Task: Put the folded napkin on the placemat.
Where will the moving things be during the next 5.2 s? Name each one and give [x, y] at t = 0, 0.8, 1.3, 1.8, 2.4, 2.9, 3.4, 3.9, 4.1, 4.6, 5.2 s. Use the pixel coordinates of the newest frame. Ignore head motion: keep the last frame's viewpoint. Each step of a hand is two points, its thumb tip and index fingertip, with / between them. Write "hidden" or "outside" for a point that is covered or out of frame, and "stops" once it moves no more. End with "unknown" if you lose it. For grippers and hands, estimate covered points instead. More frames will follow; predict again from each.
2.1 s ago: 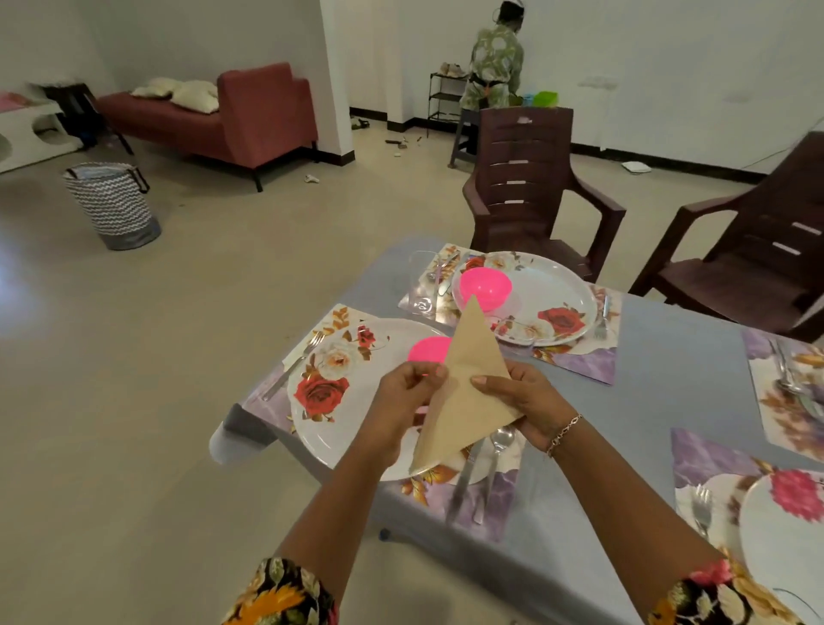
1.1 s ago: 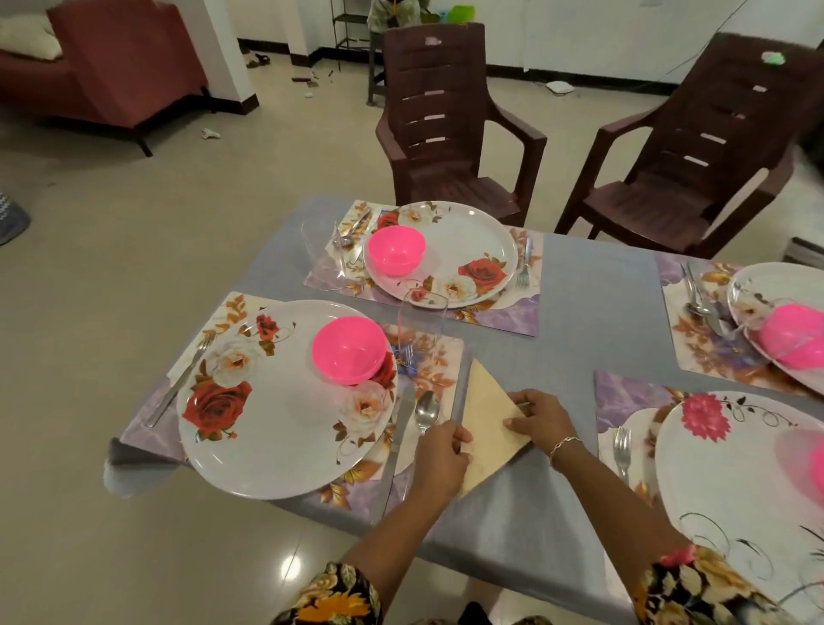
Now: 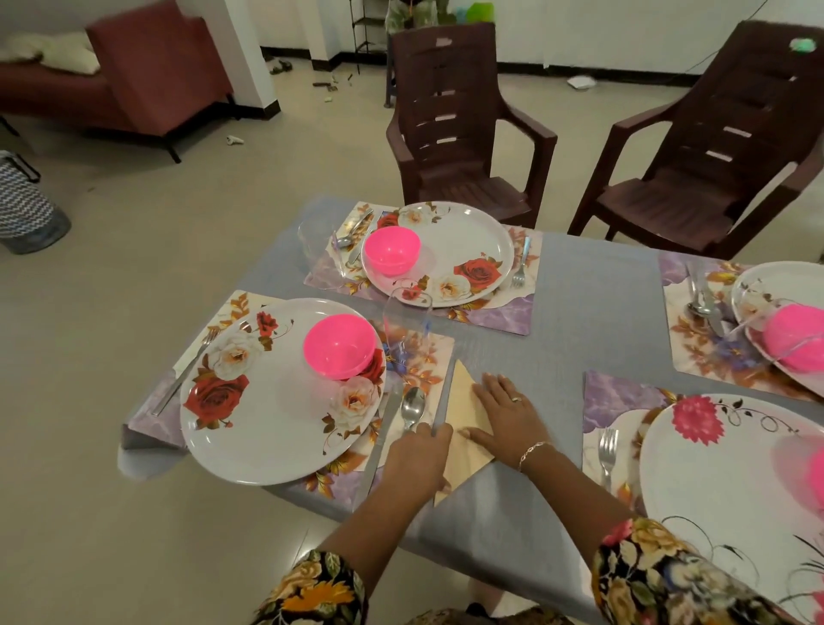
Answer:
left hand: [445, 476]/[444, 428] outside outside outside outside outside outside outside outside outside outside
right hand: [457, 426]/[474, 378] outside outside outside outside outside outside outside outside outside outside

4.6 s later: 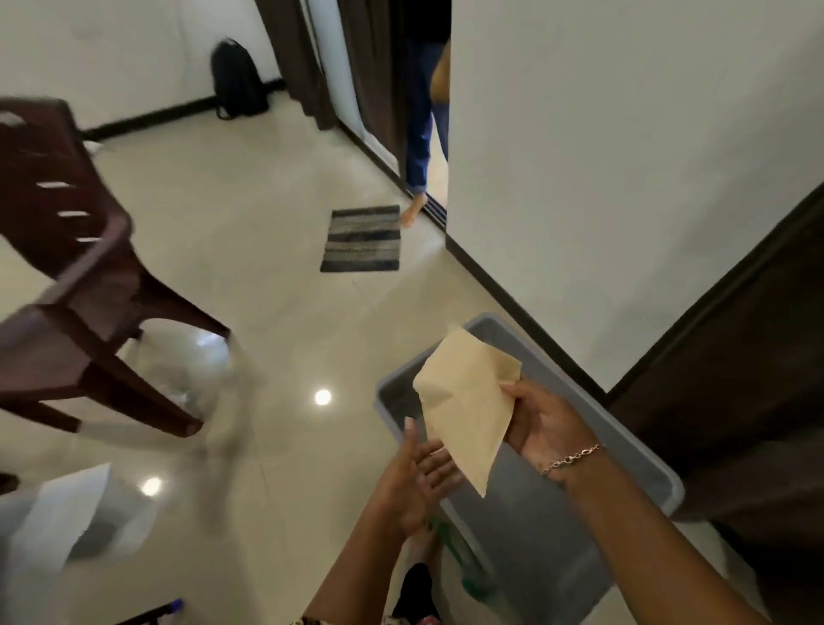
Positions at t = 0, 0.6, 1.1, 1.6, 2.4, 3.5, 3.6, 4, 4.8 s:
beige paper napkin: [467, 399] [251, 580] outside outside outside outside outside outside outside
left hand: [419, 418]/[452, 442] [181, 599]/[177, 582] outside outside outside outside outside outside outside
right hand: [497, 384]/[483, 374] [311, 481]/[307, 474] [53, 420]/[24, 417] outside outside outside outside outside outside

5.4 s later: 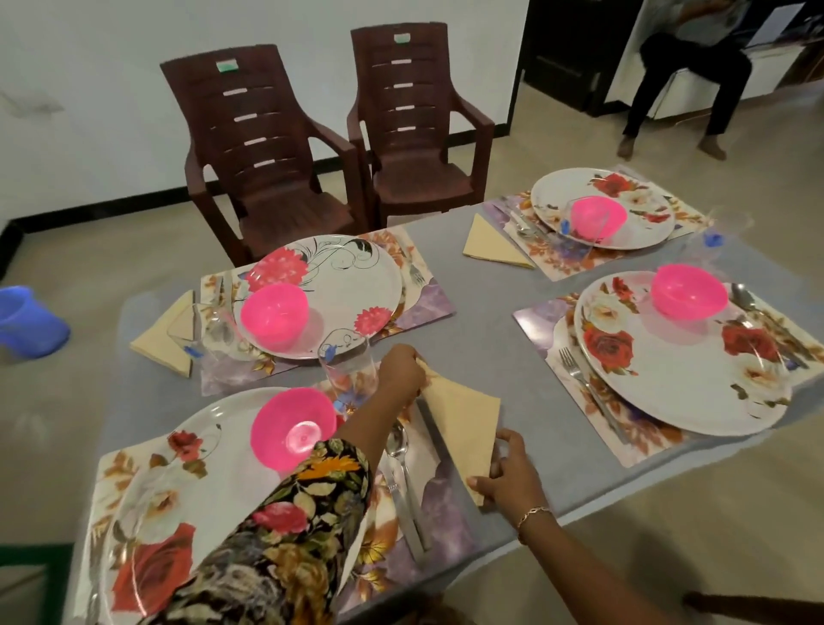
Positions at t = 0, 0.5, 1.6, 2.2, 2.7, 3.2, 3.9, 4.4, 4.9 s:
beige paper napkin: [462, 423] [464, 426] [466, 406] stops
left hand: [418, 383]/[422, 371] [413, 376]/[415, 353] [337, 556]/[325, 523] outside outside outside outside outside outside
right hand: [467, 480]/[491, 435] [463, 472]/[503, 416] [411, 569]/[411, 546] outside outside outside outside outside outside

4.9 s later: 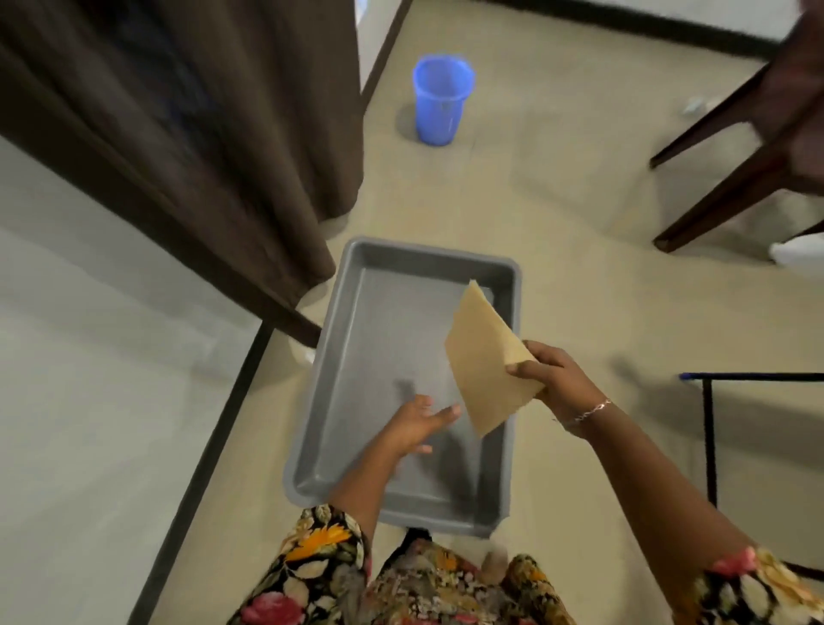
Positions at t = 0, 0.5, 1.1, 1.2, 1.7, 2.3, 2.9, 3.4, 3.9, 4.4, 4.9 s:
beige paper napkin: [487, 360] outside outside outside outside hidden outside outside outside outside outside
left hand: [458, 407]/[437, 405] [809, 489]/outside outside outside outside outside outside unknown
right hand: [509, 370]/[497, 364] outside outside outside unknown

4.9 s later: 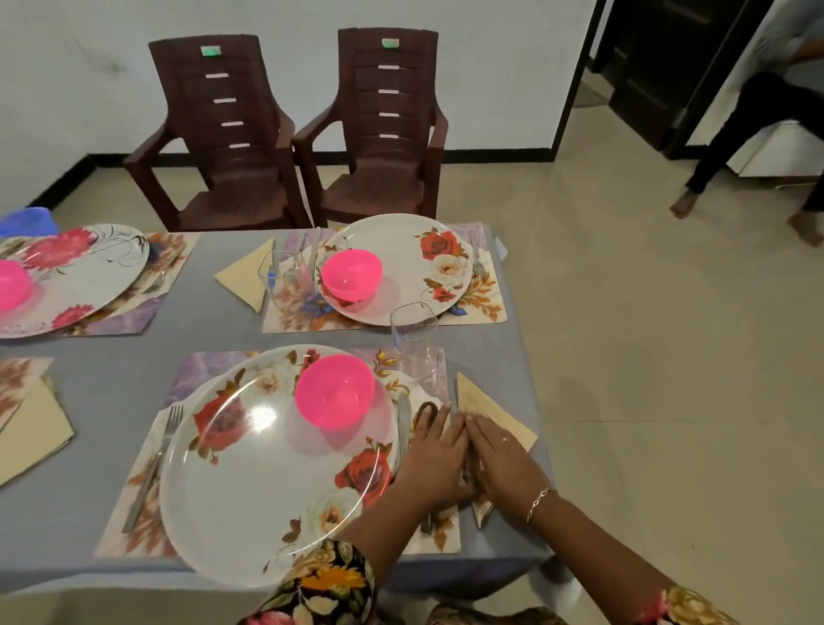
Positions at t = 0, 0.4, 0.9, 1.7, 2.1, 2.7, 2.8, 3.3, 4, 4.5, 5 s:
beige paper napkin: [491, 425] [486, 421] [490, 445] stops
left hand: [483, 482]/[474, 407] [480, 497]/[450, 420] [277, 590]/[290, 499] [247, 566]/[265, 477] [199, 525]/[213, 473] outside outside outside outside outside [49, 522]/[85, 480]
right hand: [472, 465]/[470, 417] [459, 496]/[469, 450] [371, 487]/[382, 449] [374, 486]/[376, 451] [290, 495]/[286, 460] outside outside outside outside outside [133, 556]/[120, 521]

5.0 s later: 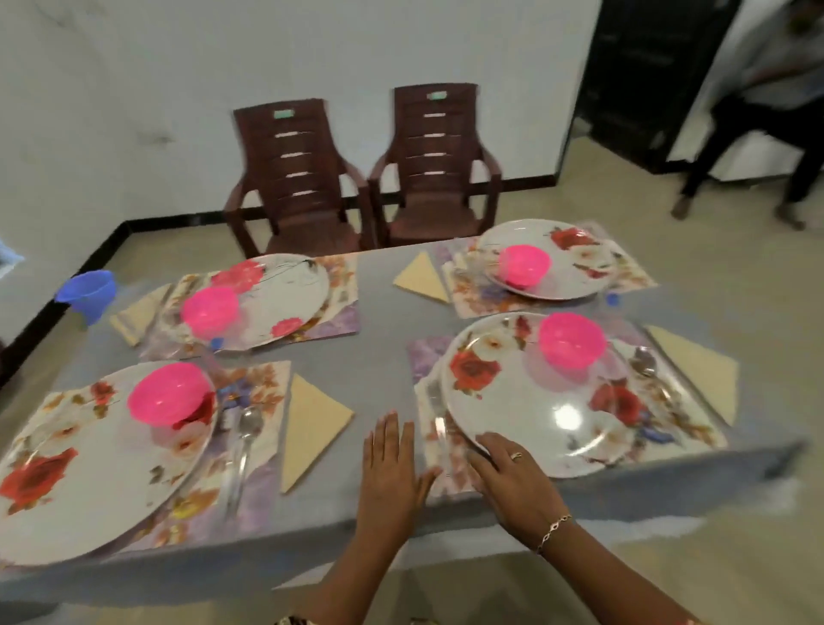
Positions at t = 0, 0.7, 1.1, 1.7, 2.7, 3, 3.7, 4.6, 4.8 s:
left hand: [435, 451]/[411, 432] [735, 389]/[720, 392] [763, 334]/[748, 334] [791, 278]/[773, 271] [599, 201]/[585, 222] [578, 206]/[573, 217] [589, 248]/[599, 273] [564, 221]/[576, 242] [574, 215]/[602, 240]
right hand: [477, 486]/[467, 454] [770, 428]/[777, 402] [805, 379]/[816, 352] outside [609, 203]/[598, 213] [572, 191]/[564, 195] [503, 217]/[495, 223] [465, 267]/[452, 277] [487, 226]/[471, 257]

